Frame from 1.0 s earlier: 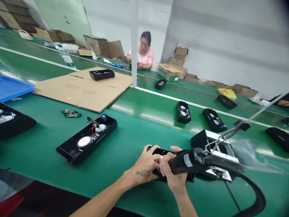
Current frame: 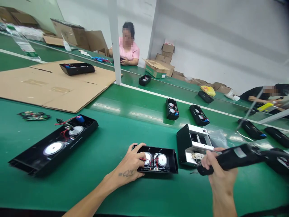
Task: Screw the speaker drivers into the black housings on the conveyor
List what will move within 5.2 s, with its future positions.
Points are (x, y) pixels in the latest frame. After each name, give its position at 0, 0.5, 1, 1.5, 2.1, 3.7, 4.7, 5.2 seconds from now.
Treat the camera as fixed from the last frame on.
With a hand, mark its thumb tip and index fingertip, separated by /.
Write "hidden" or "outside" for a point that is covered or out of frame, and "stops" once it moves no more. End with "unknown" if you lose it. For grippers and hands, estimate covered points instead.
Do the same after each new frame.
black corded electric screwdriver: (228, 160) (209, 165) (200, 169) (202, 171) (226, 157) (176, 159) (287, 176) (260, 185)
black speaker housing with two drivers: (156, 160) (155, 159) (154, 160) (155, 159) (155, 161) (149, 162) (158, 168) (148, 103)
left hand: (145, 174)/(143, 171) (144, 174)/(142, 171) (144, 174)/(143, 170) (144, 173)/(142, 171) (144, 173)/(142, 170) (145, 174)/(146, 172) (130, 171)/(143, 154) (146, 115)/(142, 111)
right hand: (206, 151)/(215, 149) (185, 155)/(193, 149) (175, 159)/(181, 157) (187, 160)/(194, 156) (204, 151)/(213, 149) (151, 156)/(158, 150) (271, 151)/(277, 157) (243, 168)/(248, 167)

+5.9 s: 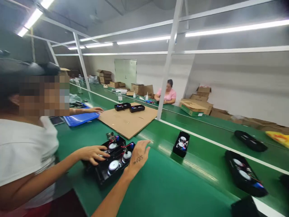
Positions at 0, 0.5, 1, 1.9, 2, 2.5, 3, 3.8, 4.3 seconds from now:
black speaker housing with two drivers: (116, 164) (117, 160) (153, 195) outside outside outside outside outside outside
left hand: (142, 152)/(140, 149) (111, 156)/(115, 151) (144, 180)/(146, 182) outside outside (171, 216)/outside outside outside outside
right hand: (143, 149)/(145, 144) (118, 176)/(124, 167) (157, 207)/(163, 191) outside outside (192, 216)/(191, 211) outside outside outside

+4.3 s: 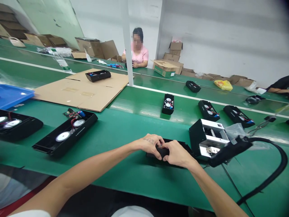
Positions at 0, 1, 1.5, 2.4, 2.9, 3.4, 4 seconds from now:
black corded electric screwdriver: (229, 151) (229, 151) (279, 163) (205, 147) (195, 151) (187, 154) (249, 147)
left hand: (162, 161)/(158, 153) (157, 167)/(157, 163) (161, 166)/(159, 161) (164, 165)/(165, 161) (164, 163)/(167, 160) (164, 162)/(167, 157) (172, 169)/(168, 161)
right hand: (165, 159)/(161, 155) (224, 150)/(241, 149) (243, 145)/(257, 148) (180, 142)/(186, 136) unknown

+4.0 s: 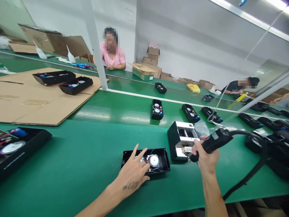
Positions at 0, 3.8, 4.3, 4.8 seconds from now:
black corded electric screwdriver: (211, 144) (198, 150) stops
black speaker housing with two drivers: (146, 162) (134, 105) stops
black speaker housing with two drivers: (16, 151) (124, 156) (147, 177) (147, 172)
left hand: (151, 180)/(147, 172) (111, 151)/(117, 150) (123, 153)/(128, 150) (132, 189)/(133, 185)

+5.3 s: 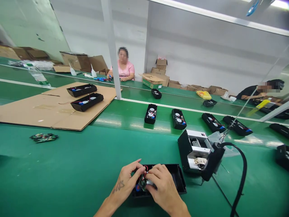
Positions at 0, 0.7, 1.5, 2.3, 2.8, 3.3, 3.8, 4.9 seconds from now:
black corded electric screwdriver: (212, 162) (212, 162) (212, 162) (212, 162) (221, 167) (231, 155) (194, 163) hidden
black speaker housing with two drivers: (159, 180) (159, 182) (161, 172) (161, 175) (161, 173) (164, 167) (163, 169) (162, 170)
left hand: (144, 166)/(144, 175) (145, 200)/(150, 189) (153, 179)/(148, 170) (152, 191)/(150, 185) (150, 187)/(150, 185) (155, 184)/(153, 178) stops
right hand: (148, 182)/(144, 180) (162, 194)/(154, 200) (158, 176)/(154, 170) (167, 177)/(164, 168) (209, 161)/(215, 162) (211, 150)/(218, 151) (173, 160)/(177, 152) unknown

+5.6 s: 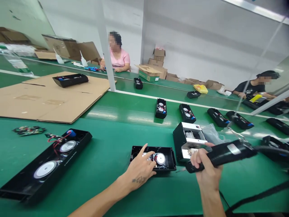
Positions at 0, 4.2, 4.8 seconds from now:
black corded electric screwdriver: (221, 155) (204, 151) (204, 151)
black speaker housing with two drivers: (154, 159) (142, 105) (142, 105)
black speaker housing with two drivers: (50, 164) (155, 171) (156, 167)
left hand: (156, 173)/(152, 168) (146, 160)/(149, 156) (151, 173)/(153, 171)
right hand: (199, 149)/(205, 144) (161, 153)/(153, 150) (162, 179)/(159, 173)

